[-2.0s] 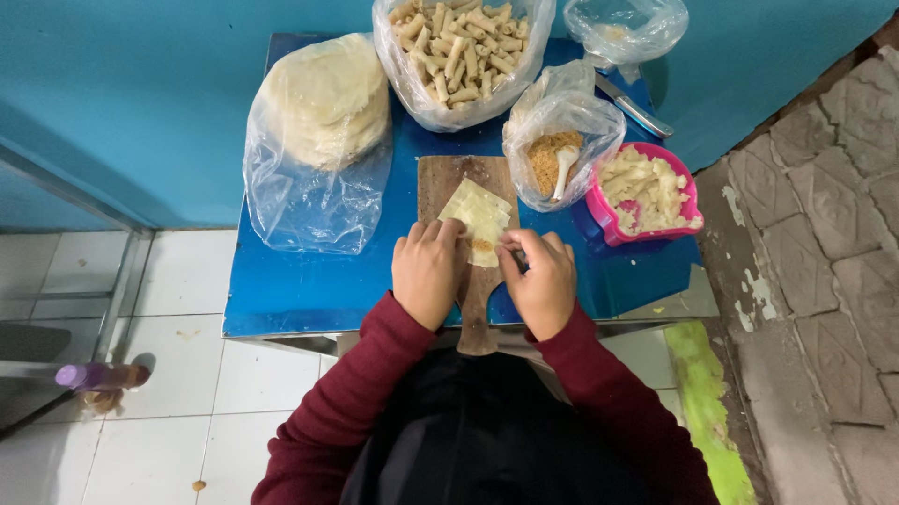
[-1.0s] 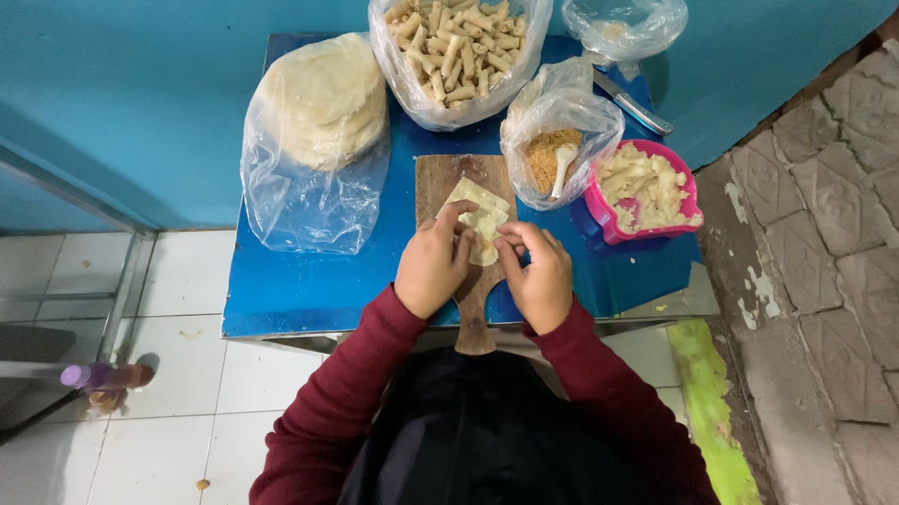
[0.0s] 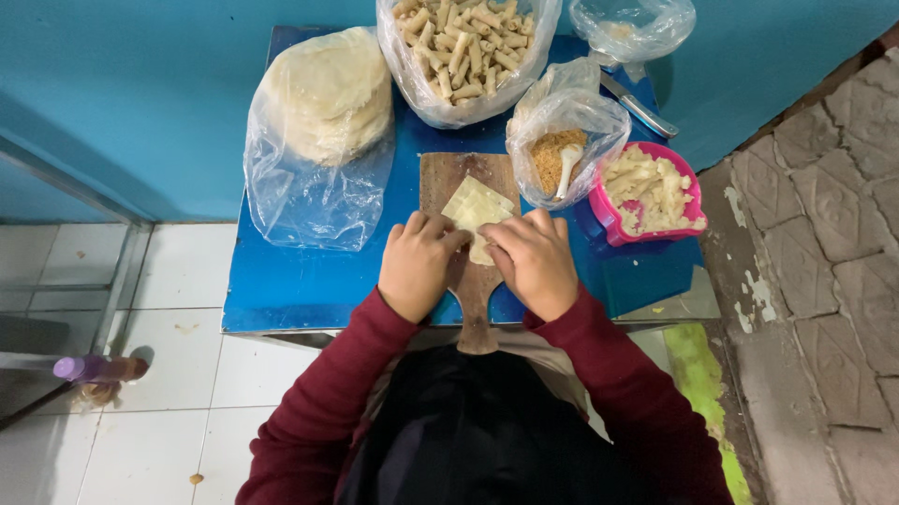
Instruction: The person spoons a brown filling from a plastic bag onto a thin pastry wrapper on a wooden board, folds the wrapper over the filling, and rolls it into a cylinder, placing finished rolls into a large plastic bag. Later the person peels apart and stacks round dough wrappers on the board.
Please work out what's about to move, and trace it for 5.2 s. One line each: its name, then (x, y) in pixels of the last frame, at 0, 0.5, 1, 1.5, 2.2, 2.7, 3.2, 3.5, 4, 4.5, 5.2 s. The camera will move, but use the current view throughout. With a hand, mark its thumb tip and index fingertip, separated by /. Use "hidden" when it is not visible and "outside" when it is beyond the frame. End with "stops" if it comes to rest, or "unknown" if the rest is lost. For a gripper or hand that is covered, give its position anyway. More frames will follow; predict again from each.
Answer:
thin pastry wrapper: (479, 233) (497, 260) (539, 254) (584, 243) (614, 242) (591, 259) (592, 269) (606, 274) (600, 282) (593, 289) (594, 274)
left hand: (457, 248)/(467, 237) (478, 274)/(480, 270) (511, 276)/(525, 265) (569, 272)/(576, 257) (601, 249)/(591, 247) (578, 255)/(576, 255) (575, 265)/(573, 265) (596, 270)/(586, 268) (583, 286)/(582, 265) (584, 292)/(583, 281) (581, 282)/(584, 273)
right hand: (485, 248)/(478, 230) (505, 274)/(511, 272) (552, 269)/(553, 266) (619, 256)/(596, 239) (628, 260)/(633, 250) (601, 275)/(600, 268) (601, 290)/(600, 284) (632, 309)/(627, 300) (607, 287)/(616, 278) (602, 296)/(606, 288) (608, 280)/(603, 274)

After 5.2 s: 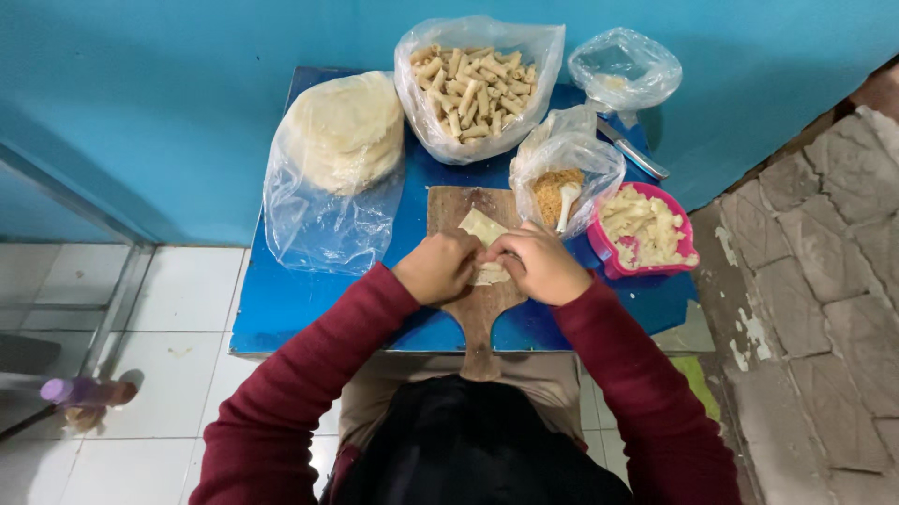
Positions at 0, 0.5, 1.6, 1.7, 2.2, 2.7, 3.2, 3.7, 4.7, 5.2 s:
thin pastry wrapper: (486, 257) (481, 247) (482, 242) (482, 240) (495, 218) (485, 259) (490, 309) (510, 324) (504, 330) (502, 326)
left hand: (475, 265)/(478, 257) (472, 256)/(470, 247) (458, 277)/(469, 271) (457, 276)/(470, 270) (465, 276)/(465, 267) (481, 271)/(487, 254) (482, 317)/(494, 290) (502, 329)/(517, 311) (502, 340)/(509, 320) (507, 340)/(507, 316)
right hand: (498, 262)/(493, 256) (490, 259)/(487, 249) (493, 243)/(486, 239) (495, 244)/(485, 239) (507, 220)/(511, 196) (496, 271)/(507, 250) (608, 266)/(617, 261) (574, 314)/(579, 287) (567, 314)/(544, 302) (523, 335)/(512, 314)

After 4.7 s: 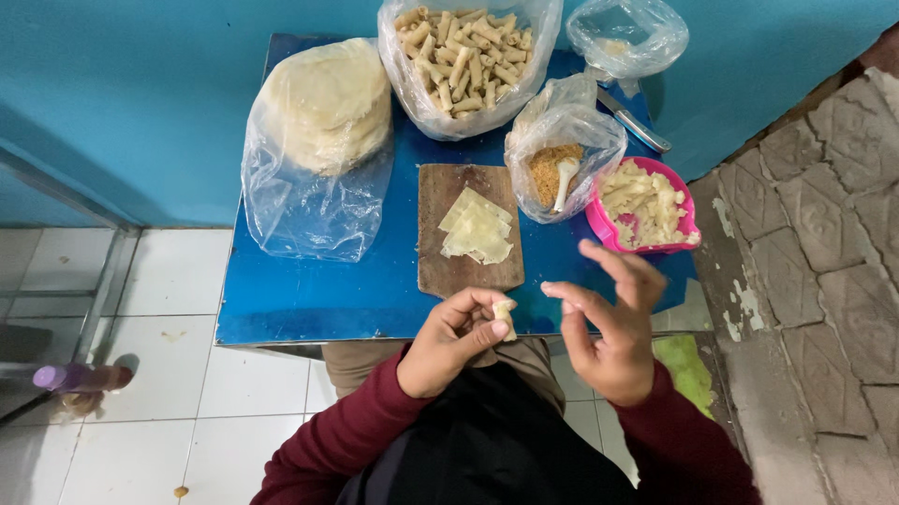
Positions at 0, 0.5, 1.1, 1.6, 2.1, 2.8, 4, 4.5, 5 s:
white plastic spoon: (565, 180) (565, 180) (565, 180) (565, 180) (565, 180) (565, 180) (574, 161) (585, 164) (599, 165)
left hand: (501, 328)/(508, 307) (506, 328)/(506, 304) (501, 321)/(496, 301) (495, 322)/(495, 305) (498, 323)/(508, 303) (453, 140)/(450, 136) (464, 237)/(456, 232) (465, 236)/(464, 227) (464, 237)/(465, 227)
right hand: (569, 303)/(545, 290) (523, 324)/(512, 303) (551, 318)/(518, 302) (555, 306)/(512, 300) (563, 300)/(523, 284) (484, 280)/(492, 231) (579, 170)/(580, 171) (618, 149)/(608, 152) (646, 152)/(633, 150)

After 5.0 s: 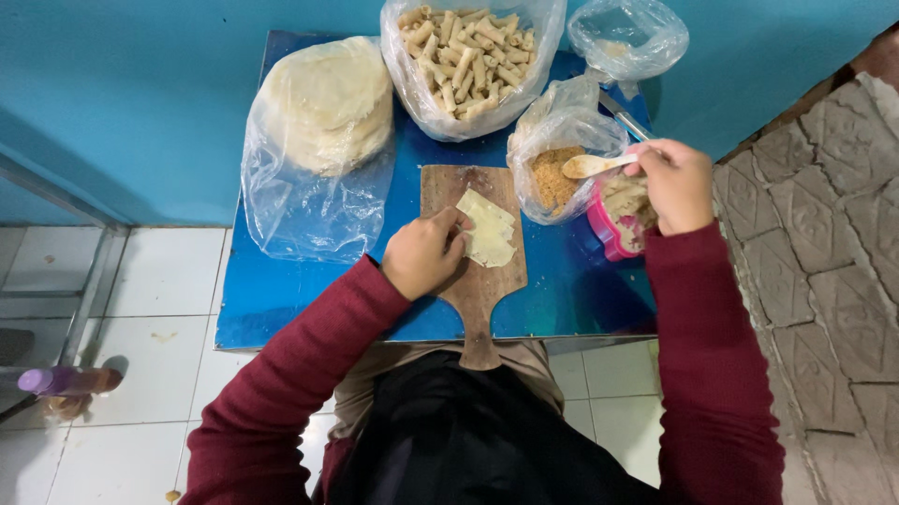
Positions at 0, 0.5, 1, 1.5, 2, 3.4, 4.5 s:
white plastic spoon: (597, 164) (519, 227) (501, 243) (565, 196) stops
left hand: (463, 237)/(464, 227) (465, 242)/(460, 219) (466, 241)/(460, 214) (476, 232)/(488, 217) (480, 245)/(480, 216) (470, 239)/(461, 223) (471, 234)/(462, 230)
right hand: (643, 152)/(630, 150) (560, 214)/(548, 211) (535, 264)/(524, 256) (536, 237)/(534, 215) (508, 238)/(505, 235) (490, 245)/(496, 233) (484, 241)/(489, 229)

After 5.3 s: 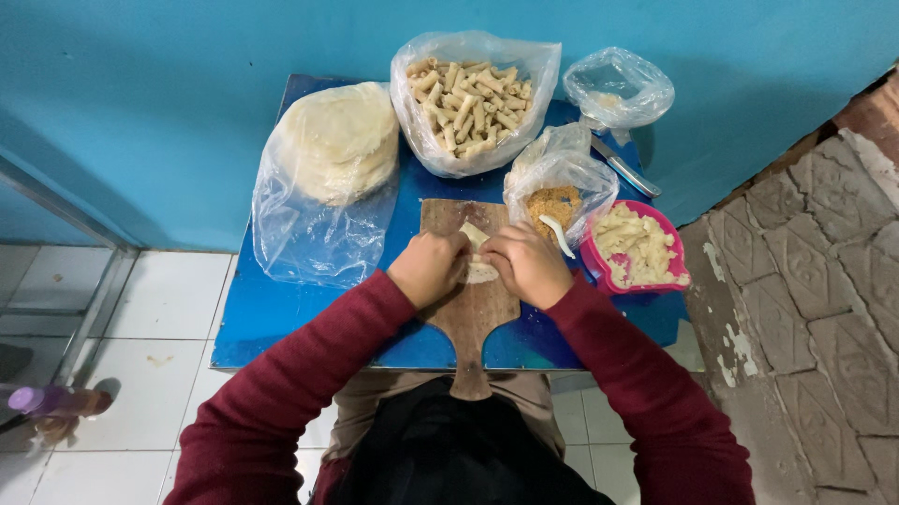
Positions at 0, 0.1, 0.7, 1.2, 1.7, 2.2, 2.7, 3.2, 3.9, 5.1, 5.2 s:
thin pastry wrapper: (476, 252) (478, 250) (492, 229) (510, 66) hidden hidden hidden hidden hidden hidden hidden
thin pastry wrapper: (479, 269) (479, 269) (479, 269) (479, 269) (489, 258) (493, 254) (492, 278) stops
left hand: (466, 258)/(463, 254) (465, 254)/(464, 250) (465, 266)/(449, 246) (463, 255)/(449, 252) (467, 253)/(459, 236) (484, 258)/(484, 221) (470, 278)/(476, 228) (461, 279)/(460, 257) (461, 282)/(461, 269) stops
right hand: (485, 256)/(486, 253) (486, 253)/(483, 247) (484, 232)/(487, 222) (525, 122)/(551, 74) (564, 273)/(581, 233) (607, 307)/(620, 267) (605, 298)/(623, 283) (537, 306)/(510, 284) (517, 306)/(481, 277) (552, 310)/(516, 295) (547, 307)/(502, 284)

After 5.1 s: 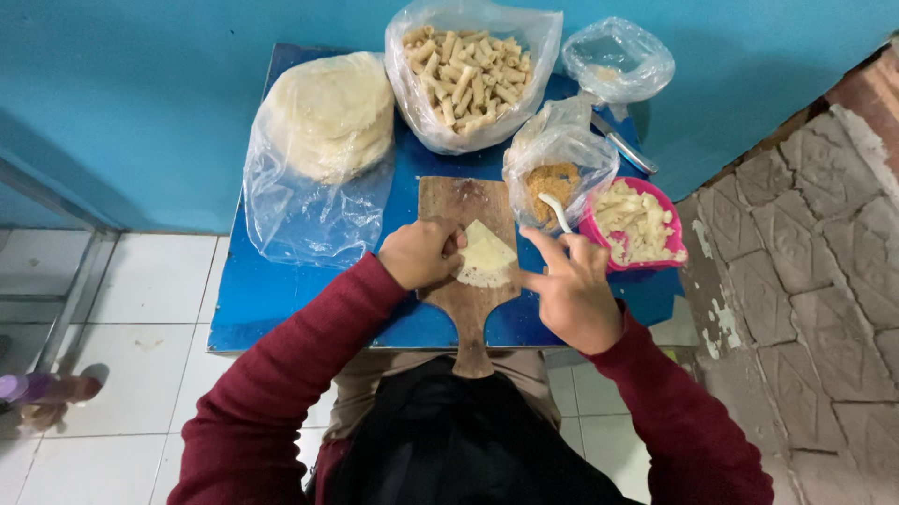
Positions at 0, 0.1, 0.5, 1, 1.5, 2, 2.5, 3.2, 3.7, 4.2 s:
white plastic spoon: (556, 209) (556, 209) (556, 209) (556, 209) (566, 186) (575, 184) (576, 184) (526, 249) (516, 257) (521, 258)
left hand: (458, 260)/(457, 245) (457, 261)/(456, 246) (458, 260)/(457, 245) (454, 251)/(458, 244) (461, 265)/(452, 252) (456, 261)/(455, 256) (467, 263)/(460, 239) (457, 258)/(461, 234) (466, 259)/(472, 230) (474, 259)/(483, 230)
right hand: (546, 288)/(511, 274) (541, 285)/(496, 263) (552, 287)/(511, 265) (568, 262)/(559, 246) (573, 195)/(570, 185) (591, 174)/(583, 175) (604, 174)/(595, 173) (560, 237)/(549, 238) (550, 251)/(543, 250) (555, 253)/(545, 252)

